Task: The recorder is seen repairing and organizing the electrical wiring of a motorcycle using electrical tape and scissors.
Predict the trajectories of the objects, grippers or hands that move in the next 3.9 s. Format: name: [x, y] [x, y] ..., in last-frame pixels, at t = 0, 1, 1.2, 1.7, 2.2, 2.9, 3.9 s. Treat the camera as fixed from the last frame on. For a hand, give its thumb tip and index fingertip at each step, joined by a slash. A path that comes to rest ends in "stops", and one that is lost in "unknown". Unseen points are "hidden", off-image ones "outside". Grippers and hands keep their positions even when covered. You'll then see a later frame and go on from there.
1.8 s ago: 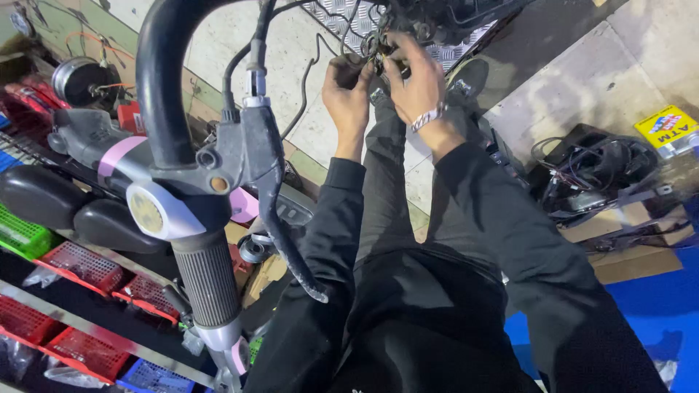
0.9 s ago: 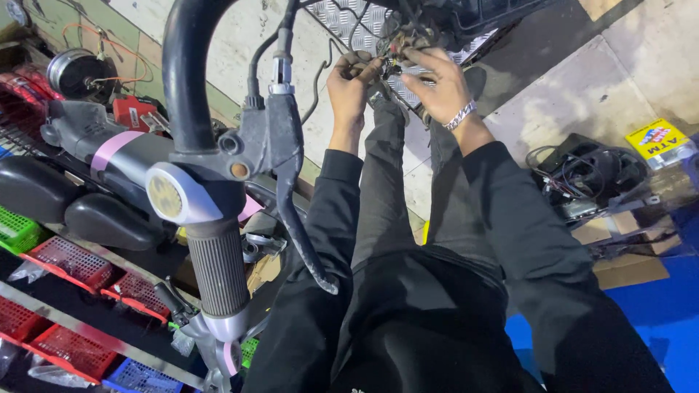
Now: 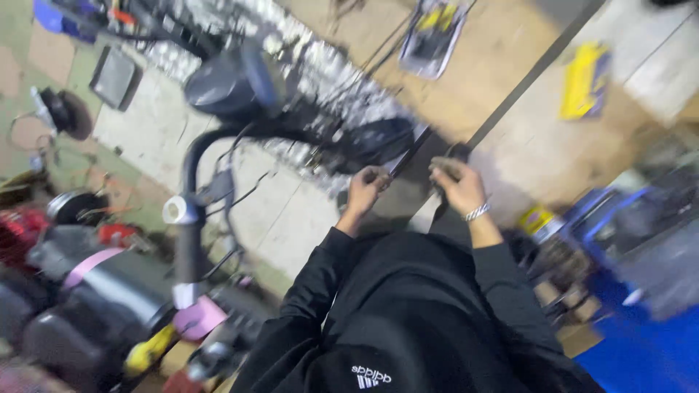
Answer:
left hand: [384, 175]/[386, 173] [390, 128]/[394, 120] [380, 99]/[384, 90] outside outside outside outside
right hand: [434, 172]/[433, 162] [443, 136]/[440, 120] [422, 93]/[416, 77] outside outside outside [321, 29]/[322, 31]

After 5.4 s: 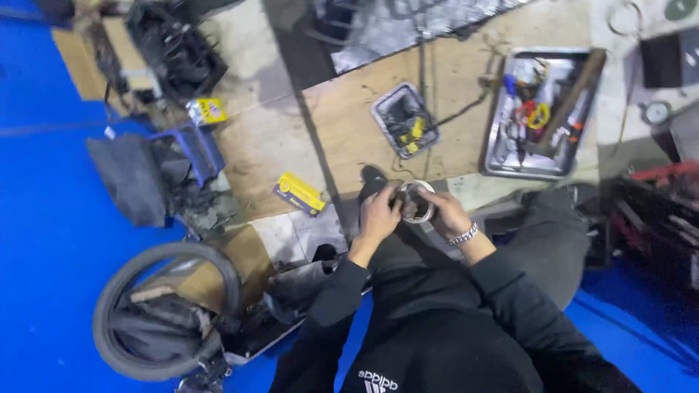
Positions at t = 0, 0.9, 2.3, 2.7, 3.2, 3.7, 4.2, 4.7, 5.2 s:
white tape roll: [415, 203] [346, 22] [365, 37] [365, 3] outside outside outside outside outside
multicolored wire bundle: hidden hidden [392, 36] [394, 0] outside outside stops
left hand: [403, 197]/[399, 183] [272, 29]/[271, 20] outside outside outside outside outside outside outside
right hand: [425, 190]/[415, 194] [324, 27]/[317, 25] [370, 15]/[375, 27] outside/[379, 14] outside outside outside outside outside

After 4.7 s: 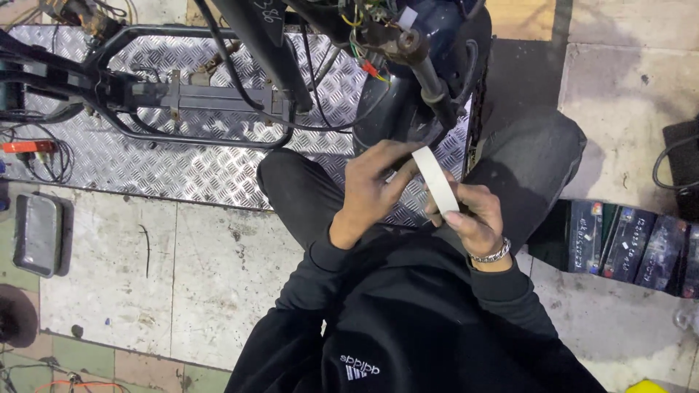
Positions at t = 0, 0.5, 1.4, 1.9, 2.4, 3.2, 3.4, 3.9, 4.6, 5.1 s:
white tape roll: [436, 180] [439, 162] [445, 173] [433, 204] [466, 166] [533, 73] [486, 40] [441, 71] [434, 80] [449, 69]
multicolored wire bundle: [374, 24] [374, 24] [374, 24] [374, 24] [374, 24] [374, 24] [374, 24] outside [399, 9] [400, 6]
small strip of white tape: hidden hidden hidden hidden [422, 179] [391, 154] [420, 83] [374, 48] [367, 35] [375, 50]
left hand: [419, 163]/[420, 143] [425, 186]/[421, 163] [405, 174]/[408, 156] [412, 189]/[414, 176] [401, 178]/[399, 165] [368, 146]/[353, 132] [399, 83]/[377, 67] [379, 43]/[348, 30] [384, 46]/[348, 6] [377, 49]/[333, 21]
right hand: [449, 217]/[430, 188] [438, 198]/[440, 194] [438, 208]/[447, 201] [483, 162]/[453, 169] [437, 192]/[446, 176] [465, 96]/[489, 84] [412, 63]/[428, 35] [386, 76]/[385, 67] [368, 83]/[382, 69] [397, 70]/[399, 43]

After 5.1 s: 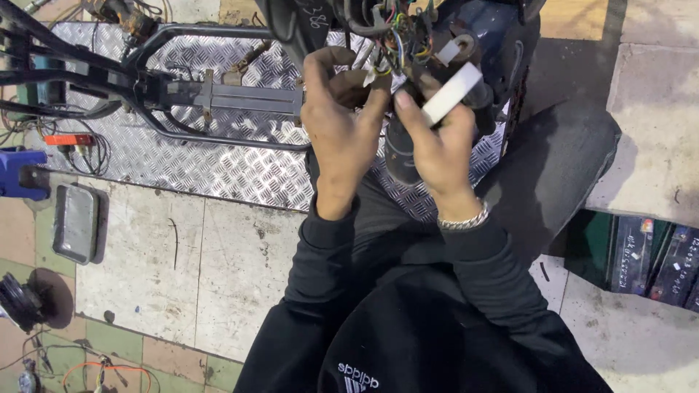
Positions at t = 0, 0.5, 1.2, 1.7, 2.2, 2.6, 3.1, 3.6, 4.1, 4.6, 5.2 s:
white tape roll: [451, 95] [444, 91] [437, 83] [433, 74] [440, 77] [446, 85] [449, 84] [440, 83] [452, 89] stops
multicolored wire bundle: [402, 42] [404, 46] [404, 46] [398, 49] [404, 48] [399, 61] [392, 57] [381, 60] [381, 67] [374, 76] [384, 79]
black cable with red connector: [405, 87] [405, 87] [405, 87] [405, 87] hidden hidden hidden hidden hidden [349, 135] hidden
small strip of white tape: [382, 80] [368, 72] [363, 69] [366, 74] [368, 64] [357, 70] [369, 81] [380, 91] [390, 100] [378, 110] hidden
left hand: [384, 79]/[344, 56] [379, 83]/[356, 63] [378, 81]/[357, 70] [373, 86]/[362, 76] [365, 71]/[357, 74] [363, 85]/[349, 79] [380, 93]/[365, 88] [365, 88]/[360, 89] [376, 111]/[368, 96] [376, 117]/[355, 108] [379, 109]/[378, 106]
right hand: [403, 97]/[405, 73] [394, 80]/[397, 55] [387, 82]/[392, 58] [392, 83]/[395, 56] [393, 75]/[403, 44] [393, 84]/[409, 51] [396, 84]/[414, 53] [382, 93]/[390, 73] [395, 101]/[399, 90] [423, 120]/[414, 101] [399, 107]/[410, 70]

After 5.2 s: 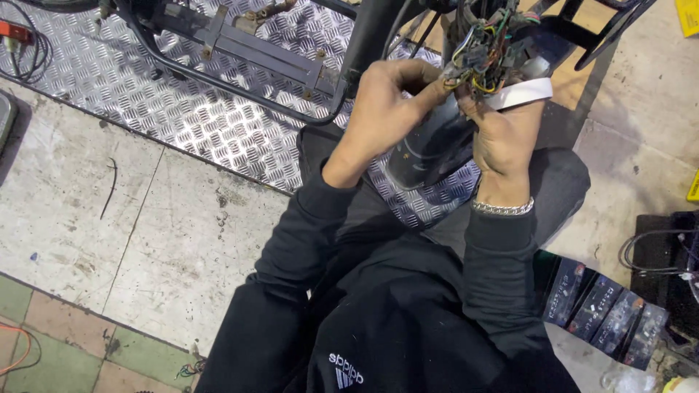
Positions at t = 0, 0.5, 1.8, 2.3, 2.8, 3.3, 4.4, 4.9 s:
white tape roll: [518, 94] [506, 89] outside [569, 98] [612, 72] [599, 74] [603, 71] [593, 72]
multicolored wire bundle: [481, 55] [469, 43] outside [554, 31] [589, 17] [567, 14] outside outside
black cable with red connector: hidden hidden hidden hidden [513, 68] [503, 78] [516, 62] [506, 55]
left hand: [445, 86]/[442, 81] [439, 62]/[432, 58] [456, 24]/outside [484, 71]/[485, 55] [502, 74]/[501, 60] [496, 65]/[487, 66] [513, 78]/[502, 51] [507, 68]/[501, 51]
right hand: [458, 91]/[486, 57] [442, 78]/[459, 59] outside [513, 49]/[537, 37] [530, 48]/[569, 20] [524, 68]/[544, 44] [549, 50]/[551, 30] [513, 65]/[533, 39]

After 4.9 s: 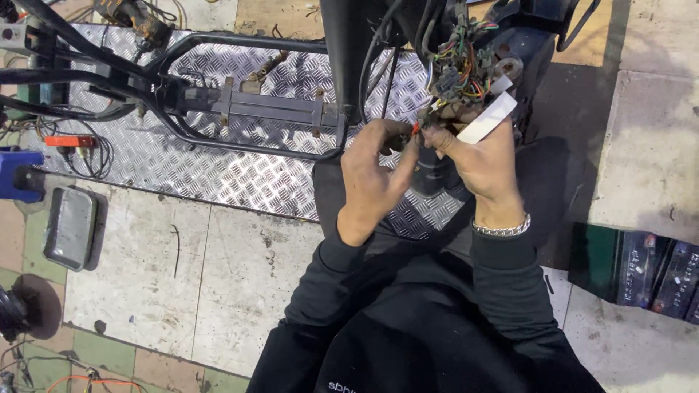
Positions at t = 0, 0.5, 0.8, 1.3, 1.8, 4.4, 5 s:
white tape roll: [487, 119] [472, 131] [456, 144] [496, 116] [682, 80] outside [548, 52]
multicolored wire bundle: [461, 71] [460, 71] [464, 78] [502, 39] [488, 53] [456, 98] [412, 112]
black cable with red connector: [416, 129] [420, 130] [420, 135] [369, 168] hidden hidden hidden
left hand: [415, 138]/[406, 130] [417, 139]/[410, 126] [417, 146]/[406, 135] [371, 176]/[363, 168] [320, 113]/[294, 78] unknown
right hand: [426, 132]/[436, 111] [434, 127]/[439, 110] [435, 127]/[432, 119] [489, 79]/[483, 75] [547, 59]/[578, 30] [476, 60]/[462, 18] [433, 81]/[453, 30]

